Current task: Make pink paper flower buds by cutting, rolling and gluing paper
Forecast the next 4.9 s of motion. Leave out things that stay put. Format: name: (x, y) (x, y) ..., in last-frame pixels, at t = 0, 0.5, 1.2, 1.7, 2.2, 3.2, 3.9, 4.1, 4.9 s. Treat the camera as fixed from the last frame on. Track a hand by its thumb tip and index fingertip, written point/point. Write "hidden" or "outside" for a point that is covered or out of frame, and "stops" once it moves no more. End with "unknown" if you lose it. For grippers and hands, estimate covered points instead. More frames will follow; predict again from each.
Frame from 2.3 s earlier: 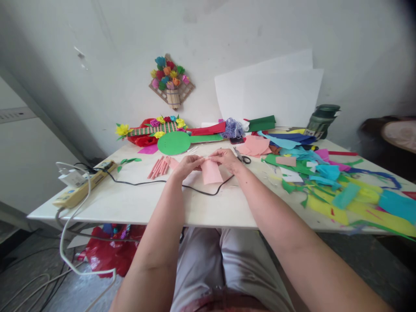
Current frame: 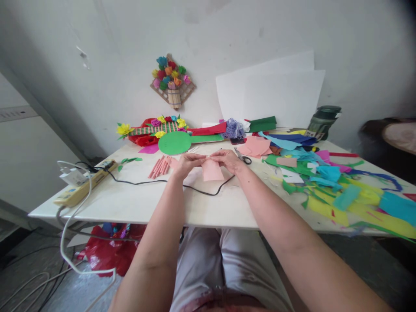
pink paper strip: (212, 169) (212, 169) (212, 168) (212, 168) (212, 167) (212, 167) (216, 171) (215, 170) (206, 151)
left hand: (206, 161)/(206, 157) (204, 160)/(205, 156) (207, 161)/(206, 158) (205, 161)/(205, 157) (204, 160)/(205, 156) (207, 161)/(206, 156) (211, 167)/(212, 164) (211, 165)/(210, 163) (198, 151)/(198, 150)
right hand: (211, 159)/(212, 156) (212, 158)/(212, 155) (211, 157)/(212, 155) (210, 158)/(212, 156) (210, 157)/(211, 155) (210, 157)/(211, 155) (212, 162)/(209, 158) (212, 160)/(209, 155) (222, 140)/(215, 145)

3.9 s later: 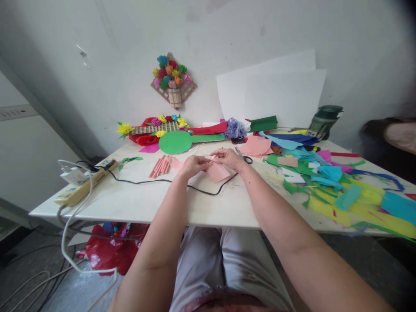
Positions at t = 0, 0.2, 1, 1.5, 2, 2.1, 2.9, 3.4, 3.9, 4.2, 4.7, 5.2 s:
pink paper strip: (217, 171) (216, 170) (207, 151) (218, 163) (219, 167) (219, 167) (220, 170) (203, 146) (204, 147) (205, 148) (203, 147) (201, 147)
white hot glue gun: hidden hidden hidden hidden hidden hidden hidden (225, 157) (225, 157) (225, 157) (220, 157) (228, 149)
left hand: (213, 166)/(213, 164) (212, 164)/(211, 163) (199, 151)/(199, 149) (211, 160)/(211, 160) (215, 162)/(214, 162) (216, 162)/(214, 162) (216, 167)/(213, 168) (197, 151)/(196, 153) (198, 152)/(197, 154) (199, 152)/(198, 153) (196, 152)/(196, 153) (195, 152)/(194, 153)
right hand: (213, 161)/(210, 157) (213, 159)/(210, 154) (223, 140)/(217, 145) (213, 151)/(214, 153) (211, 155)/(216, 158) (212, 156)/(217, 158) (211, 160)/(214, 162) (234, 148)/(233, 148) (241, 159)/(243, 154) (243, 156)/(244, 152) (225, 163)/(225, 155) (227, 154)/(230, 152)

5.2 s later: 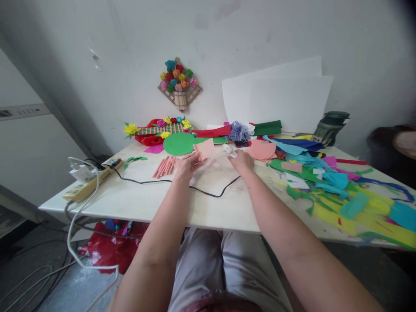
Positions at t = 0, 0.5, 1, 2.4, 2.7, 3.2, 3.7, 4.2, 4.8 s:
pink paper strip: (205, 149) (208, 153) (208, 155) (211, 157) (212, 157) (210, 157) (208, 157) (207, 157) (203, 155)
white hot glue gun: (231, 152) (230, 144) (226, 146) (226, 147) (226, 147) (225, 147) (224, 148) stops
right hand: (230, 156)/(234, 155) (222, 150)/(226, 158) (218, 155)/(221, 159) (218, 153)/(225, 160) (218, 154)/(225, 160) (217, 155)/(225, 162) (216, 156)/(224, 162) (216, 157)/(223, 162) (215, 159)/(223, 164)

